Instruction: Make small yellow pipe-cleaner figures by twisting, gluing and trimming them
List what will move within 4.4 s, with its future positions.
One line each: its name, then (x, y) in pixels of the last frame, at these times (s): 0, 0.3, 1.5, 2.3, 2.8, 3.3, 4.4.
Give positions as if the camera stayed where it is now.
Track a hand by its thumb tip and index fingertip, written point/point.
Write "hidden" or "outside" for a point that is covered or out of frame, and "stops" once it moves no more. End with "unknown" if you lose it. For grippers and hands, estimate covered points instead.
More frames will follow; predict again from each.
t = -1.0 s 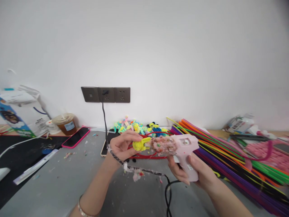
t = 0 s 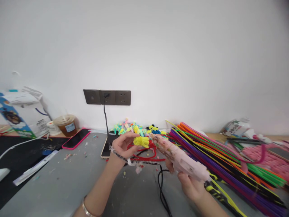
pink hot glue gun: (180, 158) (182, 148) (181, 149) (176, 150) (174, 152) (177, 151) (174, 152)
yellow pipe-cleaner figure: (141, 142) (143, 142) (147, 144) (144, 142) (144, 142) (146, 142) (142, 137)
left hand: (141, 147)/(138, 137) (143, 146)/(140, 139) (147, 150)/(143, 141) (143, 147)/(140, 139) (144, 148)/(141, 139) (144, 147)/(142, 139) (140, 144)/(138, 135)
right hand: (178, 173)/(166, 160) (181, 159)/(173, 167) (182, 160)/(176, 170) (176, 162)/(172, 170) (174, 163)/(166, 159) (176, 162)/(168, 160) (176, 162)/(169, 165)

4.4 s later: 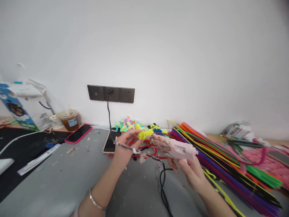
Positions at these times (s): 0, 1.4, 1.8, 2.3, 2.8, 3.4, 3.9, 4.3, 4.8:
pink hot glue gun: (176, 150) (123, 166) (60, 159) (62, 174) (73, 176) stops
yellow pipe-cleaner figure: (145, 134) (149, 140) (154, 147) (156, 150) (153, 145) (151, 139) (154, 142) stops
left hand: (143, 141)/(141, 132) (147, 143)/(145, 137) (153, 149)/(151, 143) (155, 152)/(153, 146) unknown
right hand: (179, 159)/(170, 162) (126, 189)/(133, 166) (67, 178)/(76, 165) (73, 177)/(75, 164) (144, 154)/(142, 156) (154, 146)/(154, 138) (153, 146)/(153, 144) (155, 145)/(153, 145) (154, 146)/(154, 146)

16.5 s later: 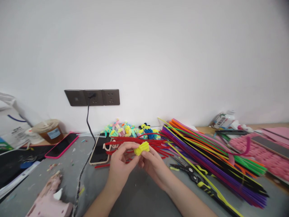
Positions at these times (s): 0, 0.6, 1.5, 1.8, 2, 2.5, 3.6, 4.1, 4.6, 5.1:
yellow pipe-cleaner figure: (142, 148) (142, 148) (142, 148) (142, 149) (142, 148) (142, 148) (138, 145) (136, 146) (136, 143) (134, 143)
left hand: (139, 154)/(138, 149) (139, 153)/(139, 149) (139, 154)/(138, 149) (139, 155)/(138, 149) (138, 154)/(138, 149) (139, 154)/(138, 149) (136, 148)/(134, 142) (133, 145)/(131, 136) (137, 148)/(137, 146) (135, 145)/(136, 145)
right hand: (141, 151)/(140, 151) (141, 151)/(141, 152) (141, 151)/(141, 152) (141, 151)/(140, 152) (141, 151)/(141, 152) (141, 151)/(140, 152) (141, 149)/(138, 148) (141, 149)/(141, 149) (139, 149)/(141, 150) (146, 141)/(145, 143)

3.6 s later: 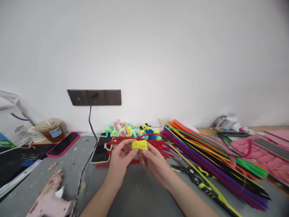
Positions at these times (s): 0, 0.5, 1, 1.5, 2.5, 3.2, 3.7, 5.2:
yellow pipe-cleaner figure: (140, 145) (138, 146) (138, 143) (136, 143) (140, 154) (140, 155) (139, 154) (140, 157)
left hand: (138, 148)/(136, 142) (134, 145)/(133, 136) (139, 148)/(139, 146) (137, 145)/(137, 145) (139, 150)/(139, 152) (140, 150)/(138, 155) (139, 149)/(137, 153) (140, 153)/(138, 157)
right hand: (143, 149)/(140, 149) (143, 149)/(142, 149) (141, 149)/(143, 150) (148, 141)/(146, 144) (144, 148)/(143, 152) (142, 155)/(144, 154) (143, 152)/(144, 153) (141, 158)/(146, 157)

